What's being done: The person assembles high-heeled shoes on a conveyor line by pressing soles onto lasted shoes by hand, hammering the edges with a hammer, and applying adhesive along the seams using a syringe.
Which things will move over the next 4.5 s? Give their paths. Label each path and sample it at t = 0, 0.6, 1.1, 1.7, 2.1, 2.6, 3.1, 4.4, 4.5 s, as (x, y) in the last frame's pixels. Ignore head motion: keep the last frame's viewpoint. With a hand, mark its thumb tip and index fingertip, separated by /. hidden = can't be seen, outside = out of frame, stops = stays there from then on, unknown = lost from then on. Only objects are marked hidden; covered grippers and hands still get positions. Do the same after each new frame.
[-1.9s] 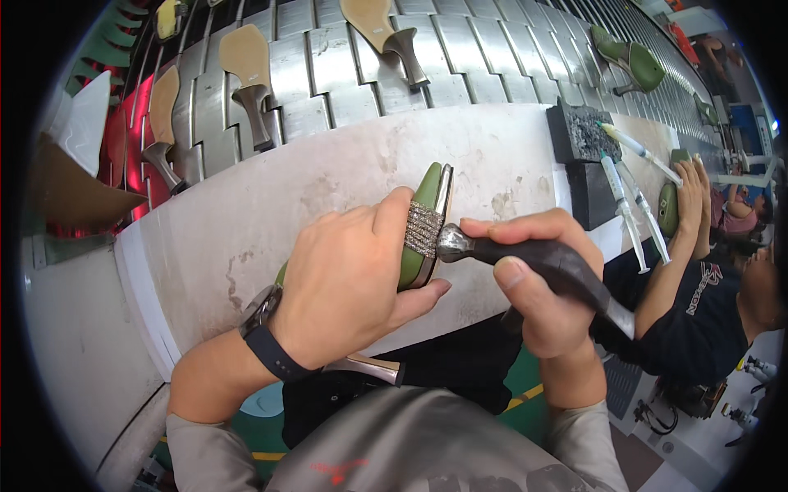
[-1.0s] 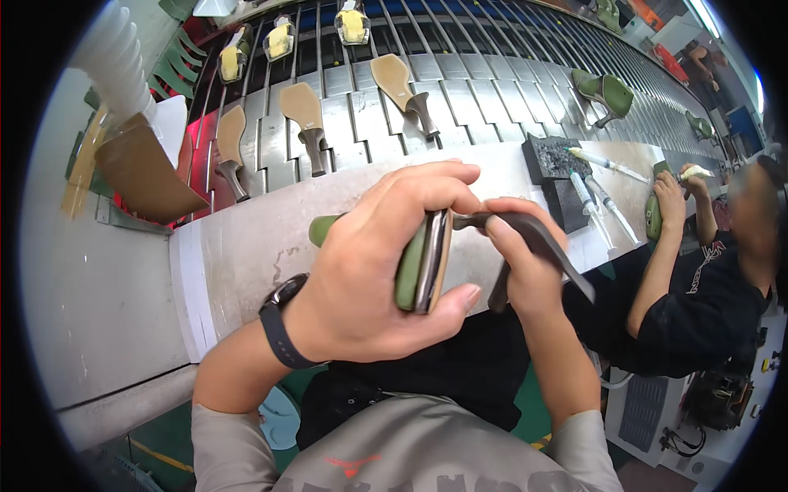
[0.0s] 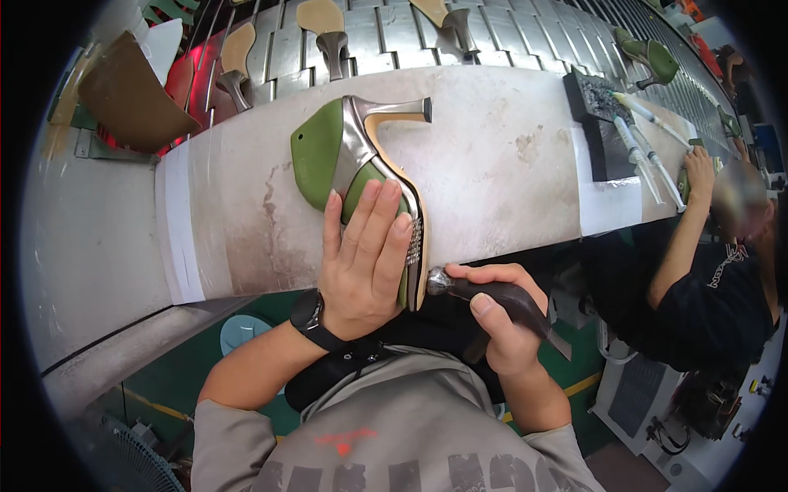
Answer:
cobbler's hammer: (507, 299) (514, 225) (504, 285) (514, 331) (504, 230) (445, 105) (459, 111) (373, 103) (385, 108)
green high-heeled shoe with sole: (367, 184) (360, 184) (357, 185) (351, 189) (358, 192) (349, 200) (347, 192) (322, 200) (322, 200)
left hand: (419, 256)/(402, 208) (420, 261)/(403, 218) (401, 254)/(399, 220) (428, 272)/(390, 212) (425, 283)/(389, 228) (402, 278)/(390, 244) (353, 245)/(331, 114) (339, 249)/(310, 112) (338, 248)/(311, 112)
right hand: (470, 296)/(470, 270) (461, 242)/(457, 206) (445, 290)/(442, 257) (484, 351)/(489, 292) (464, 238)/(463, 209) (389, 133)/(394, 143) (465, 49)/(436, 75) (341, 56)/(349, 90) (360, 58)/(363, 91)

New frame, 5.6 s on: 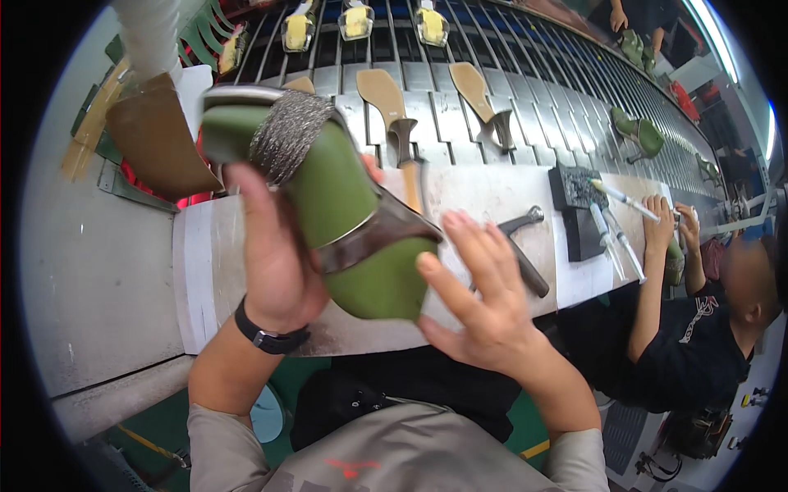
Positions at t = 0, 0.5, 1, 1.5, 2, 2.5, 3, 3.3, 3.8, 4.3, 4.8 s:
green high-heeled shoe with sole: (339, 203) (340, 102) (344, 110) (344, 110) (344, 110) (344, 110) (344, 110) (344, 110) (344, 110) (291, 123) (321, 108)
green lasted shoe upper: (431, 25) (431, 25) (431, 25) (431, 25) outside (434, 43) (243, 198) (279, 187) (281, 220) (317, 265) (317, 265)
tan sole with metallic heel: (478, 98) (478, 98) (480, 94) (514, 23) (436, 16) (446, 32) (367, 224) (417, 227) (418, 207) (429, 214) (416, 222)
left hand: (226, 177)/(342, 141) (387, 222)/(381, 202) (394, 255)/(385, 227) (389, 261)/(383, 233) (379, 274)/(376, 244) (360, 250)/(357, 202) (295, 220)/(279, 179) (254, 185)/(255, 140) (235, 196)/(280, 163) (278, 156)/(241, 139) (319, 101)/(284, 82)
right hand: (432, 299)/(433, 235) (340, 114)/(369, 98) (494, 125)/(502, 109) (511, 40)/(508, 43) (417, 31)/(444, 13) (435, 54)/(464, 51) (374, 201)/(367, 212) (411, 198)/(416, 193) (389, 241)/(396, 267) (382, 264)/(395, 278) (365, 257)/(372, 269)

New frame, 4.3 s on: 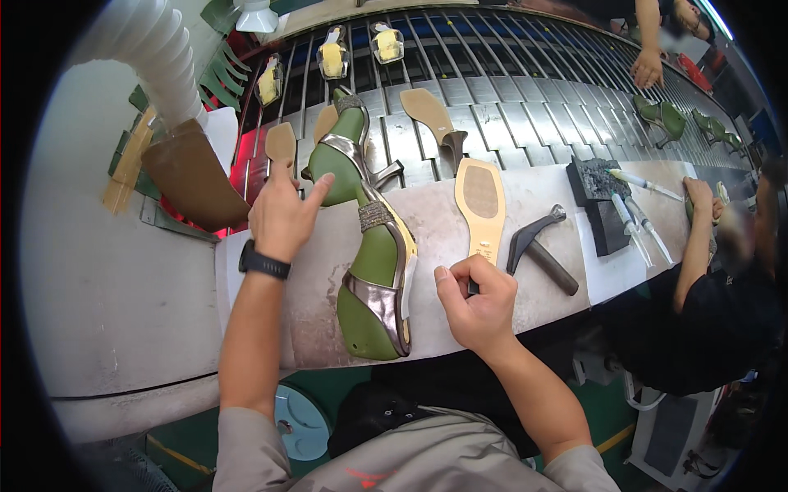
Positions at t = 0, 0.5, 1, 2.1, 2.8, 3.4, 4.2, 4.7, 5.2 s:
green high-heeled shoe with sole: (342, 148) (369, 132) (406, 117) stops
green lasted shoe upper: (379, 273) (379, 273) (379, 273) (384, 250) (378, 249) (388, 248) (396, 240) (391, 245) (369, 248)
tan sole with metallic heel: (480, 221) (482, 232) (481, 244) (505, 264) (472, 253) (477, 246) (467, 246) (462, 252) (461, 254)
left hand: (333, 178)/(296, 165) (366, 126)/(330, 110) (395, 118)/(347, 106) (350, 203)/(386, 192) (342, 200)/(383, 193) (359, 198)/(385, 189) (370, 187)/(392, 182) (358, 190)/(385, 185) (343, 209)/(373, 206)
right hand: (441, 270)/(453, 283) (425, 265)/(431, 276) (471, 281)/(493, 249) (502, 272)/(495, 265) (474, 249)/(479, 252) (477, 250)/(482, 253) (473, 240)/(480, 243) (467, 248)/(476, 253) (453, 261)/(470, 269)

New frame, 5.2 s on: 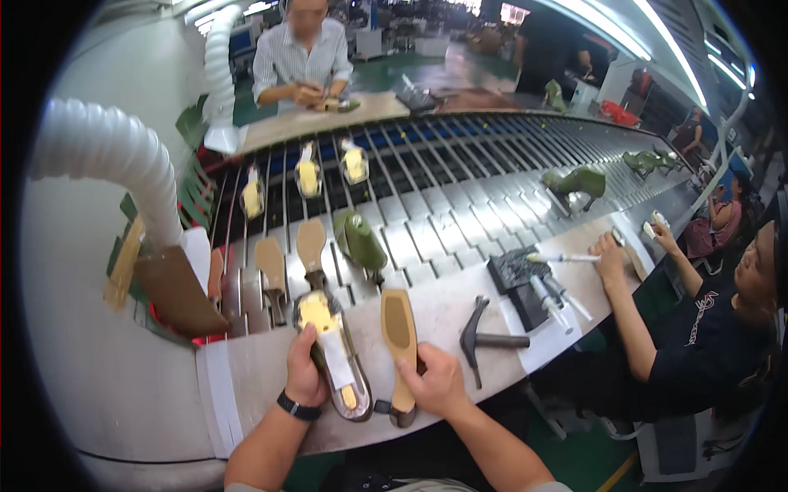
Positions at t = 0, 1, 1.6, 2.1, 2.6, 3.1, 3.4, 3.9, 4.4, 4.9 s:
green lasted shoe upper: (332, 353) (338, 353) (342, 357) (340, 358) (313, 377) (295, 419) (279, 431) (278, 429) (271, 443) (302, 413)
tan sole with metallic heel: (400, 351) (422, 352) (391, 368) (409, 354) (433, 370) (354, 455) (328, 462) (325, 461) (339, 441) (346, 401)
left hand: (309, 323)/(332, 319) (301, 309)/(334, 312) (302, 307)/(337, 308) (307, 313)/(332, 312) (294, 367)/(297, 323) (271, 421)/(308, 387) (307, 486)/(321, 406) (314, 485)/(318, 407) (237, 395)/(317, 371) (276, 354)/(318, 313)
right hand: (399, 356)/(415, 361) (420, 356)/(399, 332) (399, 357)/(379, 340) (414, 355)/(407, 339) (441, 367)/(420, 364) (362, 464)/(340, 466) (350, 471)/(335, 473) (344, 471)/(332, 475) (343, 448)/(332, 454) (367, 377)/(341, 387)

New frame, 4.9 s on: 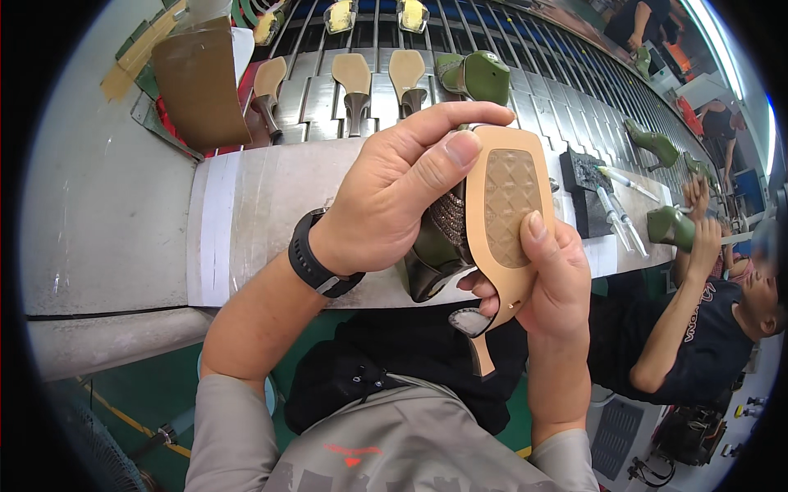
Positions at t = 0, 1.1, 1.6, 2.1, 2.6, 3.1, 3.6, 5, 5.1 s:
green lasted shoe upper: (441, 234) (407, 206) (364, 247) (341, 267) (384, 196) (376, 212) (384, 202) (380, 218) (380, 220)
tan sole with metallic heel: (507, 228) (472, 244) (381, 322) (324, 343) (391, 250) (370, 266) (386, 253) (423, 232) (426, 231)
left hand: (471, 134)/(503, 114) (441, 255)/(457, 128) (316, 275)/(368, 230) (315, 276)/(275, 255) (322, 264)/(324, 241) (338, 262)/(334, 239) (363, 254)/(375, 226) (435, 160)/(420, 143) (439, 165)/(425, 146)
right hand: (538, 206)/(480, 214) (496, 256)/(456, 239) (386, 342)/(390, 346) (328, 363)/(356, 364) (408, 258)/(416, 239) (398, 263)/(409, 247) (407, 252)/(421, 238) (464, 213)/(463, 190) (472, 208)/(469, 183)

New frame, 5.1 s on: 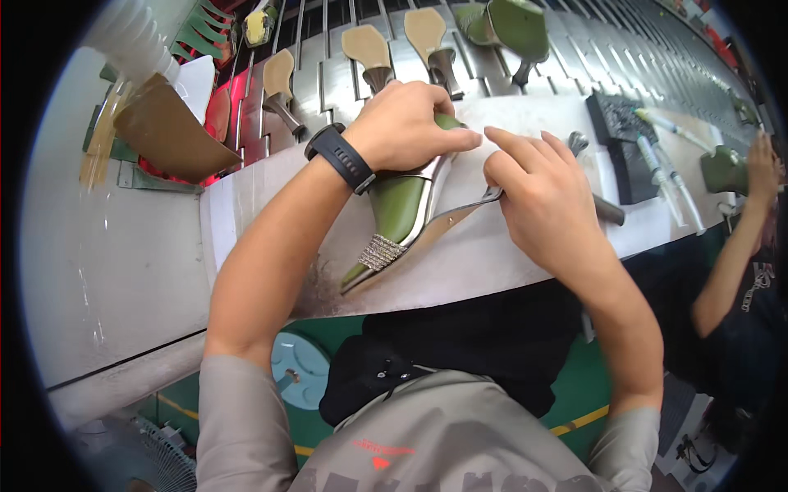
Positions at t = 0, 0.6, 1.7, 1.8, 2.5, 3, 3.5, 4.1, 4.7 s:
green lasted shoe upper: (404, 207) (342, 265) (328, 267) (326, 268) (360, 263) (346, 263) (359, 258) (353, 262) (360, 264)
tan sole with metallic heel: (449, 218) (358, 307) (341, 307) (353, 302) (390, 267) (370, 264) (385, 258) (375, 260) (382, 256)
left hand: (457, 136)/(439, 117) (324, 213)/(374, 218) (332, 213)/(359, 209) (323, 198)/(355, 202) (357, 131)/(391, 161) (303, 141)/(382, 155) (349, 134)/(389, 158) (306, 131)/(384, 150) (335, 126)/(389, 152)
right hand: (499, 183)/(490, 156) (380, 327)/(345, 305) (342, 273)/(322, 251) (351, 245)/(328, 226) (360, 198)/(410, 189) (351, 198)/(392, 203) (369, 220)/(409, 214) (351, 214)/(403, 238) (354, 218)/(388, 228)

